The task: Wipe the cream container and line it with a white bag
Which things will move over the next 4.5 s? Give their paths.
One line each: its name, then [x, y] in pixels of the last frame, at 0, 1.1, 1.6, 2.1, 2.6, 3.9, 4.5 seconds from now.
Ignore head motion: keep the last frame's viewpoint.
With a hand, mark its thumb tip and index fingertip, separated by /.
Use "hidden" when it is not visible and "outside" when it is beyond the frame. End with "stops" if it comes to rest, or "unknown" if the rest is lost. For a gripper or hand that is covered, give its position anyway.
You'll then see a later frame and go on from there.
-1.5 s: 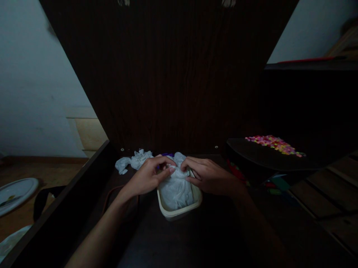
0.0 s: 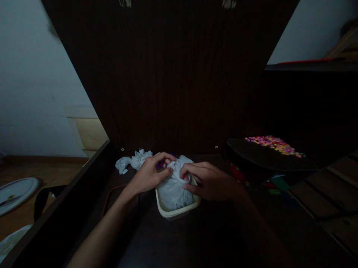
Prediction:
white plastic bag: [176, 188] [178, 188] [198, 188] [211, 156] [177, 158] [177, 170] [176, 173]
left hand: [171, 168]/[176, 162] [172, 167]/[175, 160] [177, 172]/[174, 168] [187, 187]/[183, 173] [176, 149]/[173, 151] [173, 147]/[167, 136] [171, 149]/[165, 137]
right hand: [184, 187]/[182, 181] [192, 185]/[186, 190] [210, 160]/[206, 159] [223, 116]/[204, 118] unknown

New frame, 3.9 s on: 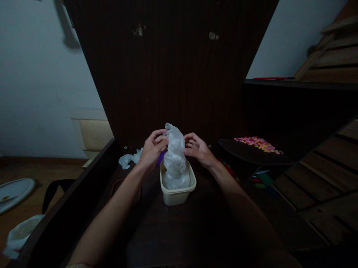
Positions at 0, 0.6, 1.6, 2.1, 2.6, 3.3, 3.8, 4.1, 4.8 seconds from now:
white plastic bag: [176, 159] [174, 162] [180, 155] [177, 172] [175, 173] [174, 170] [177, 173] [178, 187] [176, 181]
left hand: [172, 140]/[167, 132] [171, 142]/[166, 133] [145, 145]/[157, 129] [150, 195]/[162, 186] [159, 180]/[152, 190] [151, 176]/[154, 176] [167, 173]/[171, 174] [170, 198]/[171, 202] [162, 174]/[161, 164]
right hand: [182, 155]/[183, 143] [178, 161]/[179, 163] [209, 143]/[209, 136] [207, 161]/[203, 158] [187, 161]/[189, 164] [194, 157]/[190, 154] [186, 168]/[186, 171] [198, 190]/[199, 195] [191, 163]/[185, 159]

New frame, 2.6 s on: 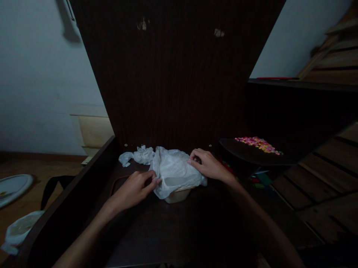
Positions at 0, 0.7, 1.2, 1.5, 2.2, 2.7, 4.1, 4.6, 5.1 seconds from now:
white plastic bag: [177, 171] [175, 169] [178, 171] [180, 185] [177, 179] [177, 178] [176, 187] [177, 187] [175, 190]
cream square container: [178, 194] [178, 194] [178, 194] [178, 194] [179, 181] stops
left hand: [160, 178]/[153, 188] [152, 173]/[155, 174] [169, 171]/[172, 173] [172, 196]/[172, 200] [164, 173]/[162, 162] [164, 160]/[172, 160] [167, 179]/[169, 158] [168, 178]/[170, 158] [167, 176]/[174, 160]
right hand: [189, 160]/[190, 163] [195, 156]/[191, 153] [188, 167]/[187, 169] [199, 189]/[201, 194] [192, 161]/[186, 158] [189, 155]/[179, 159] unknown

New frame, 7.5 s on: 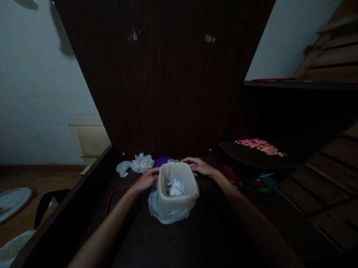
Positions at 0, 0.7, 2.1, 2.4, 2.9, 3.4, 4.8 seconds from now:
left hand: [165, 176]/[168, 173] [152, 176]/[154, 172] [167, 165]/[168, 167] [159, 166]/[162, 168] [173, 162]/[175, 163] [166, 158]/[168, 159] [168, 204]/[168, 185]
right hand: [185, 169]/[180, 164] [196, 169]/[194, 167] [188, 164]/[185, 166] [193, 167]/[192, 169] [185, 164]/[184, 166] [191, 166]/[191, 170] [194, 196]/[187, 191]

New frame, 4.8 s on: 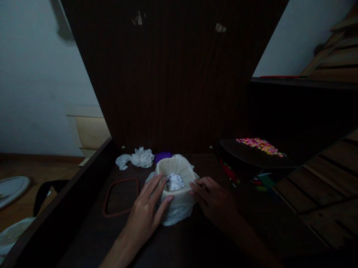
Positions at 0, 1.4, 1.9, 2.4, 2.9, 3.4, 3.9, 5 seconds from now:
brown square rim ring: [121, 197] [121, 197] [121, 197] [122, 193] [163, 168] [180, 175] stops
left hand: [168, 199]/[169, 180] [168, 197]/[175, 190] [121, 213]/[126, 204] [118, 208]/[122, 209] [164, 191]/[169, 185] [185, 195]/[190, 189] [177, 185]/[173, 160] [175, 185]/[168, 159]
right hand: [193, 192]/[187, 187] [187, 151]/[181, 151] [193, 153]/[179, 154] [187, 201]/[181, 164] [202, 188]/[195, 159] [189, 187]/[183, 157] [189, 190]/[181, 157] [189, 190]/[182, 158]

